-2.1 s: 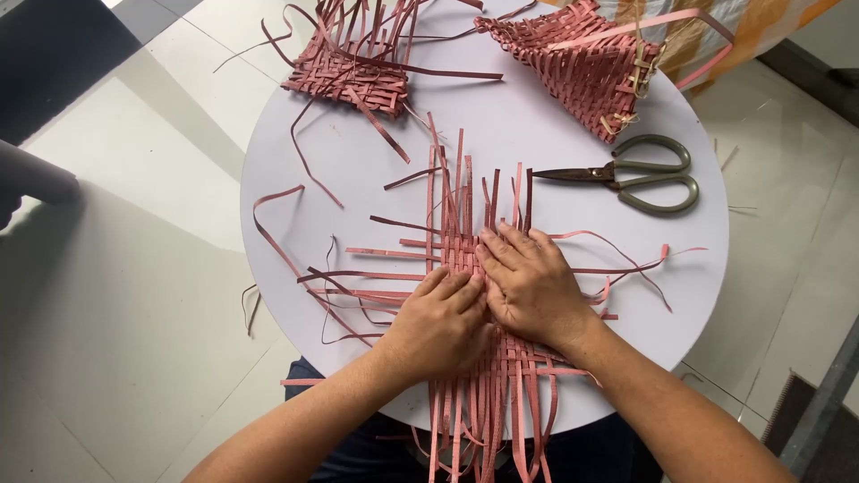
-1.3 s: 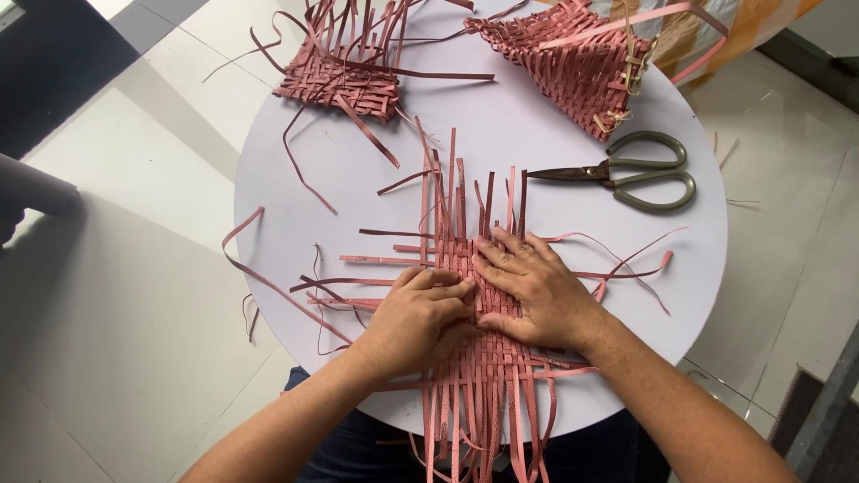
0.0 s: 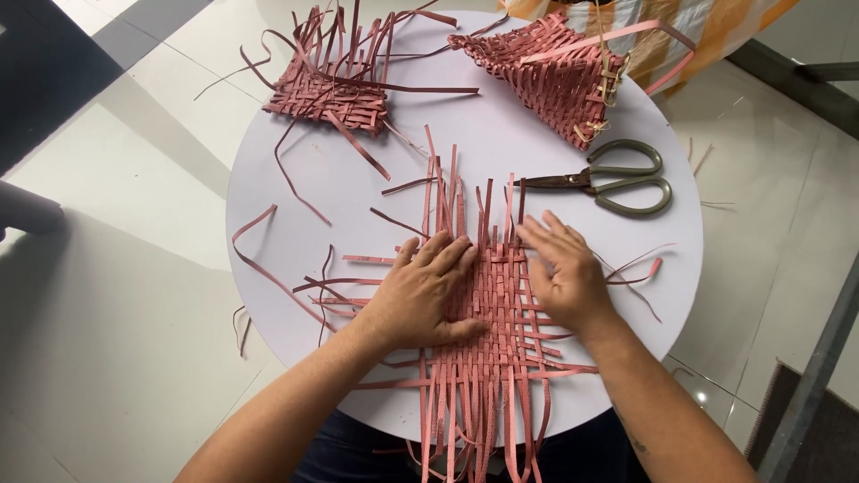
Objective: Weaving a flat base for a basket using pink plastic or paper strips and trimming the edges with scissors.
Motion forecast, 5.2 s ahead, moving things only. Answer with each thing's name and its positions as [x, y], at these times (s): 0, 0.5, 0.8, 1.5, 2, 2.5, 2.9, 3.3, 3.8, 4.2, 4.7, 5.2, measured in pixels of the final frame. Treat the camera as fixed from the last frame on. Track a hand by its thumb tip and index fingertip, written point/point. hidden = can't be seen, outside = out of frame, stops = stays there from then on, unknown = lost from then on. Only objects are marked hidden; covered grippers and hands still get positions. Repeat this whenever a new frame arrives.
left hand: [485, 332]/[475, 249] [485, 335]/[475, 259] [476, 316]/[469, 252] [465, 283]/[461, 268] [477, 286]/[479, 268] [498, 305]/[500, 277] [496, 308]/[522, 296] [494, 310]/[509, 299] [496, 312]/[504, 306] [494, 333]/[512, 296] stops
right hand: [532, 259]/[515, 230] [500, 301]/[473, 265] [505, 293]/[478, 255] [515, 273]/[501, 226] [538, 292]/[534, 275] [555, 317]/[553, 298] [548, 311]/[547, 295] [540, 316]/[535, 300] [569, 308]/[565, 296] [541, 298]/[546, 287] [575, 258]/[579, 267] [609, 294]/[602, 293]

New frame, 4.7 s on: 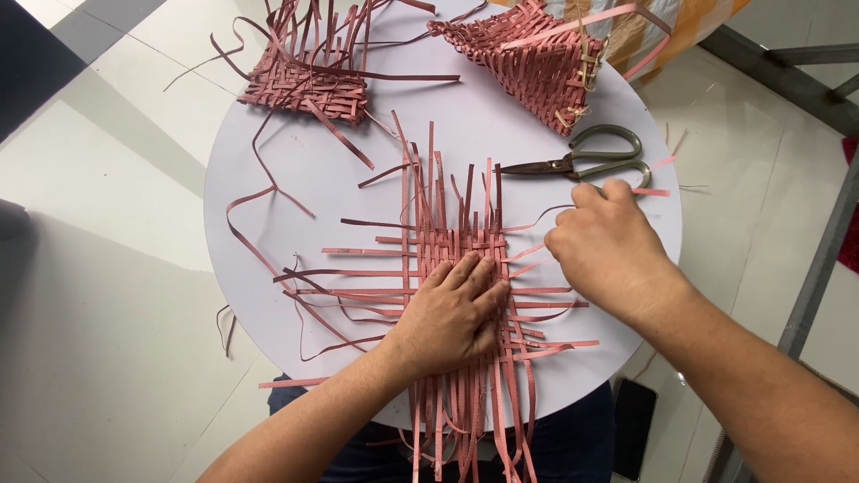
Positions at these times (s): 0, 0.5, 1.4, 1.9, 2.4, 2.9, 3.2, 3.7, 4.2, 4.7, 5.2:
left hand: [490, 327]/[506, 283] [489, 327]/[506, 284] [493, 328]/[501, 292] [487, 331]/[503, 289] [488, 327]/[498, 296] [494, 328]/[491, 294] [494, 327]/[492, 294] [491, 327]/[490, 293] [493, 325]/[491, 293] [491, 325]/[491, 291] [480, 292]/[487, 283]
right hand: [567, 243]/[571, 253] [601, 278]/[595, 277] [439, 250]/[424, 235] [534, 280]/[526, 279] [521, 273]/[529, 281] [520, 277]/[524, 288] [521, 279]/[527, 291] [517, 279]/[522, 290] [516, 278]/[519, 288] [508, 277]/[512, 290] [528, 288]/[529, 294]

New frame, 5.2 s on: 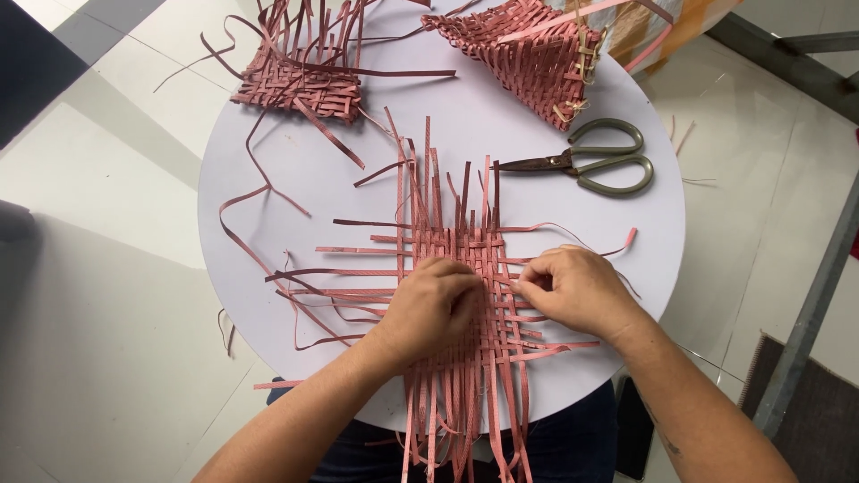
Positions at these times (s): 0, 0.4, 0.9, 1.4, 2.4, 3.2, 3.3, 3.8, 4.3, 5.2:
flat pink woven basket base: [456, 295] [456, 299] [459, 295] [457, 296] [446, 302] [441, 303] [443, 301] [455, 296] stops
left hand: [474, 292]/[481, 283] [473, 284]/[479, 272] [472, 271]/[469, 271] [475, 282]/[478, 269] [427, 283]/[421, 288] [445, 285]/[442, 276] [452, 280]/[447, 277] [480, 276]/[470, 266] [439, 272]/[434, 274] [476, 271]/[466, 277]
right hand: [523, 287]/[524, 294] [508, 284]/[511, 287] [529, 282]/[531, 280] [509, 281]/[510, 285] [469, 314]/[501, 241] [466, 306]/[494, 240] [469, 306]/[501, 238] [483, 298]/[510, 239] [485, 302]/[496, 256] [489, 302]/[498, 262]

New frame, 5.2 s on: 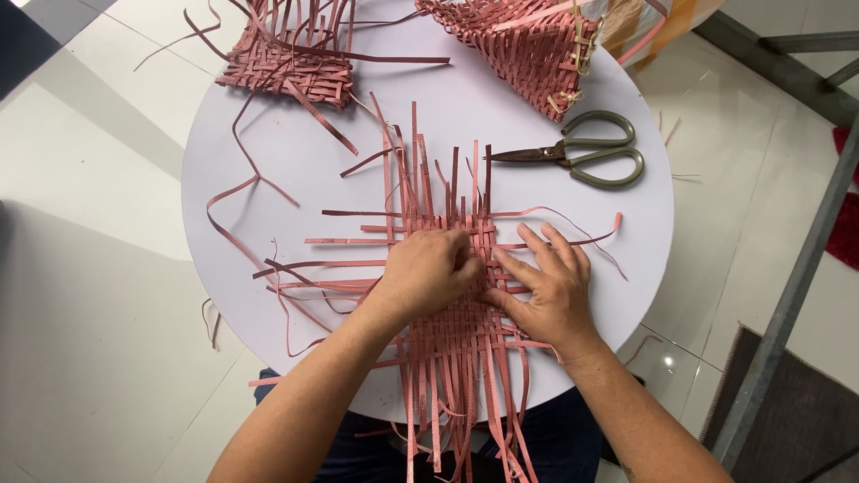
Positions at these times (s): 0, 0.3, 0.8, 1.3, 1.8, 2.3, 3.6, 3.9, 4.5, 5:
left hand: [473, 261]/[462, 268] [463, 258]/[455, 268] [463, 262]/[451, 270] [466, 258]/[452, 269] [463, 260]/[451, 271] [461, 260]/[449, 270] [458, 253]/[458, 257] [460, 250]/[462, 252] [461, 260]/[457, 253] [462, 247]/[460, 240]
right hand: [485, 293]/[494, 253] [486, 293]/[494, 261] [487, 294]/[493, 263] [487, 293]/[492, 263] [487, 294]/[491, 260] [488, 296]/[491, 260] [491, 258]/[468, 249] [491, 260]/[469, 249] [485, 258]/[465, 246] [472, 258]/[466, 260]

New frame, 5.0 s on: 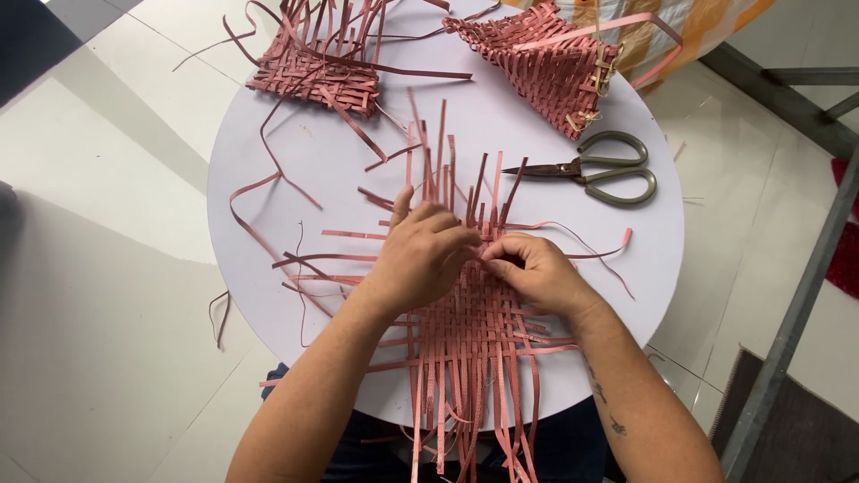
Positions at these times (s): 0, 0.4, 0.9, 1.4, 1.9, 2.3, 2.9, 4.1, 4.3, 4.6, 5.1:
left hand: [475, 250]/[473, 243] [501, 336]/[498, 315] [504, 343]/[505, 302] [510, 342]/[500, 309] [502, 340]/[503, 312] [485, 341]/[494, 322] [485, 340]/[490, 325] [515, 342]/[486, 319] [513, 342]/[487, 317] [472, 285]/[473, 283] [468, 279]/[468, 277]
right hand: [483, 262]/[476, 263] [484, 257]/[483, 264] [436, 275]/[452, 279] [551, 245]/[543, 265] [506, 259]/[510, 265] [516, 258]/[530, 269] [507, 262]/[513, 270] [504, 269]/[521, 285] [494, 271]/[508, 283] [508, 267]/[505, 271] [489, 271]/[485, 272]

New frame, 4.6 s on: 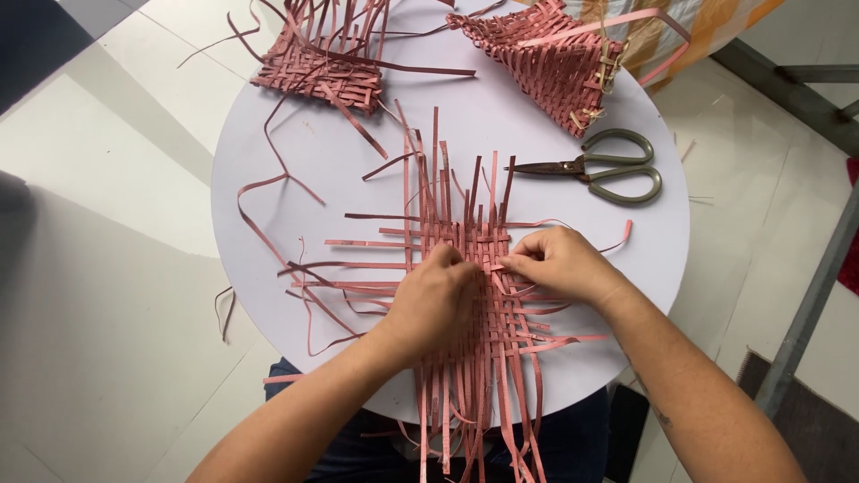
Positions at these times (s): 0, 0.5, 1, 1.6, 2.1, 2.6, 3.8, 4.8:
flat pink woven basket base: [464, 290] [462, 292] [463, 292] [462, 291] [443, 283] [440, 291] stops
left hand: [474, 282]/[475, 280] [471, 276]/[471, 274] [459, 283]/[452, 283] [452, 284]/[443, 282] [426, 271]/[426, 270] [426, 286]/[427, 277] [440, 281]/[432, 273] [432, 271]/[422, 277]
right hand: [511, 265]/[508, 269] [491, 268]/[488, 269] [500, 271]/[492, 271] [485, 269]/[480, 269] [486, 271]/[480, 265] [478, 301]/[511, 290] [493, 281]/[495, 296] [477, 260]/[477, 277]

